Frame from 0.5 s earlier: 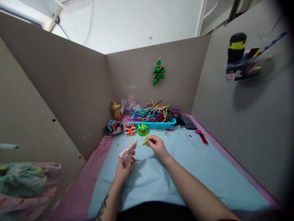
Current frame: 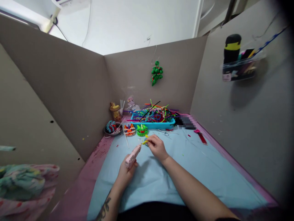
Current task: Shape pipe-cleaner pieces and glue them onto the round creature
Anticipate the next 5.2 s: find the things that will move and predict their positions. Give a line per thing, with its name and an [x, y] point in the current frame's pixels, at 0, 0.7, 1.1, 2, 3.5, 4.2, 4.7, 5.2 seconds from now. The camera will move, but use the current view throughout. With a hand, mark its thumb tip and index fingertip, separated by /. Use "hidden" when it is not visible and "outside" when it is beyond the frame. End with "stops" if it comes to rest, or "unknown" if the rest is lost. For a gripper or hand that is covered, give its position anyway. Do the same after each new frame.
pink hot glue gun: [133, 155] [133, 155] [134, 155] [135, 155] [107, 153] stops
yellow pipe-cleaner piece: [145, 142] [144, 143] [144, 143] [145, 142] [140, 146] stops
left hand: [138, 162]/[138, 149] [139, 162]/[140, 148] [139, 162]/[140, 148] [139, 162]/[141, 148] [139, 151]/[139, 151] [138, 152]/[138, 153] [138, 151]/[138, 151] [131, 149]/[132, 147]
right hand: [147, 142]/[145, 142] [147, 142]/[144, 143] [147, 142]/[145, 143] [147, 142]/[145, 142] [142, 144]/[143, 145] stops

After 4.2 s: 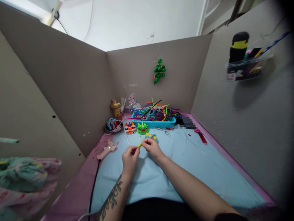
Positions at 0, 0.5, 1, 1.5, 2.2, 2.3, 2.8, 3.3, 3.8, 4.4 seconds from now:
left hand: [138, 149]/[139, 150] [138, 148]/[139, 148] [132, 146]/[133, 145] [137, 147]/[138, 148] [137, 148]/[139, 150] [137, 148]/[138, 150] [136, 148]/[137, 150] [137, 148]/[138, 150] [137, 149]/[139, 151] [139, 148]/[140, 148]

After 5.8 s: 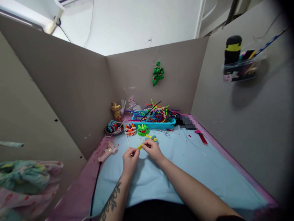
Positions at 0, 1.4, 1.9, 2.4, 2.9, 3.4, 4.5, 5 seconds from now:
yellow pipe-cleaner piece: [140, 147] [134, 144] [140, 149] stops
left hand: [138, 150]/[140, 153] [134, 146]/[134, 148] [140, 151]/[140, 152] [138, 149]/[139, 151] [141, 151]/[141, 153] stops

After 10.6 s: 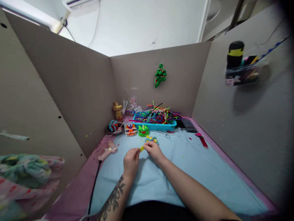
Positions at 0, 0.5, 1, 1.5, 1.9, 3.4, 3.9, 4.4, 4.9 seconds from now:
pink hot glue gun: [109, 150] [109, 150] [109, 150] [109, 150] [109, 150] [109, 150] [110, 148] [130, 141] [148, 148]
yellow pipe-cleaner piece: [142, 149] [142, 148] [142, 148] [142, 149] [141, 148] [146, 141] [148, 141] [148, 140] [149, 139]
left hand: [139, 151]/[141, 151] [139, 151]/[141, 151] [139, 151]/[141, 151] [139, 152]/[141, 151] [137, 150]/[139, 149] [115, 147]/[116, 144] [108, 152]/[108, 148] [131, 150]/[130, 147] [142, 158]/[141, 149]
right hand: [144, 146]/[145, 149] [144, 146]/[145, 149] [144, 146]/[145, 149] [144, 146]/[145, 149] [143, 146]/[144, 148] [148, 140]/[148, 142] [149, 141]/[148, 141] [150, 138]/[151, 141] [151, 139]/[152, 140]

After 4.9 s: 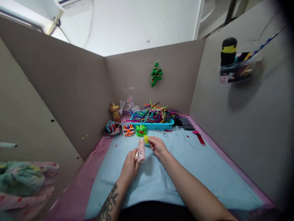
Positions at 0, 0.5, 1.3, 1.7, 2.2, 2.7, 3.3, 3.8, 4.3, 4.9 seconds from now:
left hand: [139, 159]/[139, 150] [141, 163]/[142, 154] [141, 162]/[141, 158] [141, 162]/[141, 160] [142, 161]/[141, 161] [141, 161]/[141, 161] [142, 162]/[141, 157] [141, 162]/[141, 160] stops

